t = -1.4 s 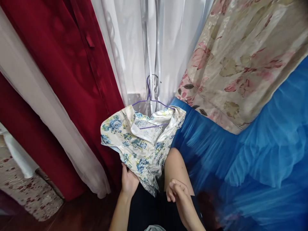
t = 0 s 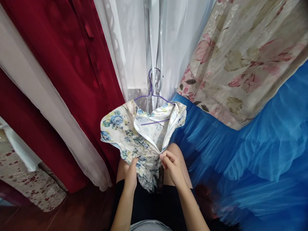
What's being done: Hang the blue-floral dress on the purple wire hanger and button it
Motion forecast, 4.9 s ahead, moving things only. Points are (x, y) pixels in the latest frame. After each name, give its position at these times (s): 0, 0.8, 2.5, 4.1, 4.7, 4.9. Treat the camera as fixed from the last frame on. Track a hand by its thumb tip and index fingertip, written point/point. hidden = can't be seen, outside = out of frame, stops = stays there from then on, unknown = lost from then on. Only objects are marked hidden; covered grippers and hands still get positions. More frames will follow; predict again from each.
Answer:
white dress with blue floral print: (144, 142) (148, 136) (153, 137) (174, 148) (162, 143) (158, 137)
left hand: (139, 156)/(136, 151) (156, 160)/(156, 163) (113, 119)/(115, 120) (148, 156)/(144, 162) (127, 145)/(125, 147) (116, 127)/(115, 128)
right hand: (159, 153)/(163, 162) (157, 133)/(156, 140) (147, 138)/(146, 145) (205, 111)/(206, 113) (173, 104)/(173, 104) (173, 104)/(173, 103)

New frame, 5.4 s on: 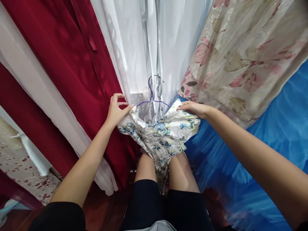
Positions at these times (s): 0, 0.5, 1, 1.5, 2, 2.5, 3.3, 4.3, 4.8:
white dress with blue floral print: (160, 138) (163, 134) (118, 183) (166, 144) (163, 148) (159, 143) (164, 138) (165, 144) (162, 134)
purple wire hanger: (153, 105) (139, 97) (122, 135) (172, 97) (162, 106) stops
left hand: (130, 106)/(125, 99) (133, 106)/(130, 109) (146, 108)/(149, 128) (121, 121)/(135, 117) (148, 155)/(145, 149) (160, 161)/(155, 151) (171, 165)/(173, 167) (164, 115)/(166, 114) (119, 116)/(121, 117)
right hand: (177, 110)/(176, 110) (195, 88)/(181, 97) (166, 133)/(164, 131) (215, 111)/(213, 113) (204, 124)/(207, 120) (165, 154)/(168, 166) (176, 150)/(175, 156) (168, 117)/(170, 124) (163, 136)/(167, 141)

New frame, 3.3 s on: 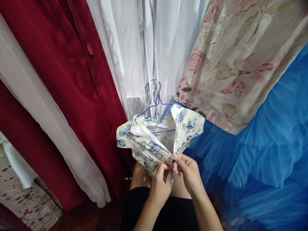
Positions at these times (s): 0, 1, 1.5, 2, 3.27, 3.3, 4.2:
white dress with blue floral print: (161, 142) (162, 149) (159, 139) (173, 145) (178, 192) (177, 191) (145, 149)
left hand: (168, 171)/(170, 173) (161, 120)/(162, 119) (115, 120)/(117, 122) (148, 143)/(147, 145) unknown
right hand: (173, 155)/(172, 161) (165, 122)/(166, 128) (160, 141)/(164, 146) (183, 151)/(184, 158) (179, 183)/(182, 183) (180, 180)/(183, 181) (173, 135)/(169, 136)

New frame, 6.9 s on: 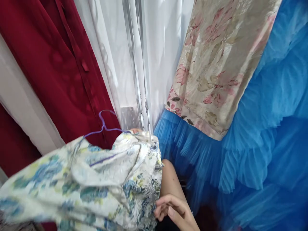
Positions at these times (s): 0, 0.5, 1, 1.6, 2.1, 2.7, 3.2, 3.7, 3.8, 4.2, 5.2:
white dress with blue floral print: (103, 186) (137, 168) (140, 162) (145, 154) (146, 153) (148, 153) (147, 156) (144, 157) (144, 157) (141, 152) (147, 180)
right hand: (168, 208)/(155, 205) (162, 204)/(154, 212) (159, 176)/(159, 184) (154, 174)/(153, 186) (159, 159)/(158, 168) (153, 178)/(153, 183) (157, 174)/(161, 181) unknown

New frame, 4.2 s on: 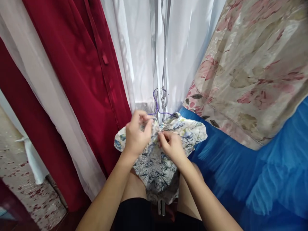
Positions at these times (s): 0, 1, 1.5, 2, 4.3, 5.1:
white dress with blue floral print: (159, 153) (164, 185) (185, 209) (182, 168) (158, 165) (166, 158)
purple wire hanger: (158, 114) (158, 114) (158, 114) (158, 114) (190, 123) (169, 121)
left hand: (151, 122)/(146, 121) (171, 159)/(172, 161) (157, 186)/(158, 187) (154, 170)/(144, 177) (129, 136)/(144, 141) (160, 187)/(155, 174)
right hand: (158, 135)/(159, 145) (164, 185)/(162, 186) (214, 222)/(203, 211) unknown

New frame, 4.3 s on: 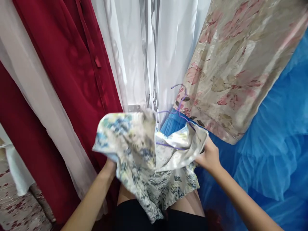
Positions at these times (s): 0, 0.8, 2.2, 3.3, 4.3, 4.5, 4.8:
white dress with blue floral print: (152, 162) (158, 156) (155, 153) (168, 154) (180, 200) (179, 209) (157, 176)
purple wire hanger: (177, 121) (159, 120) stops
left hand: (123, 136)/(138, 141) (153, 183)/(149, 172) (160, 184)/(161, 187) (134, 153)/(133, 156) (174, 196)/(170, 204) (151, 200)/(145, 198) (123, 158)/(125, 158)
right hand: (188, 148)/(195, 127) (167, 175)/(168, 187) (164, 123)/(158, 129) (177, 162)/(172, 167) (193, 214)/(191, 207) (197, 218)/(197, 210) (181, 158)/(175, 146)

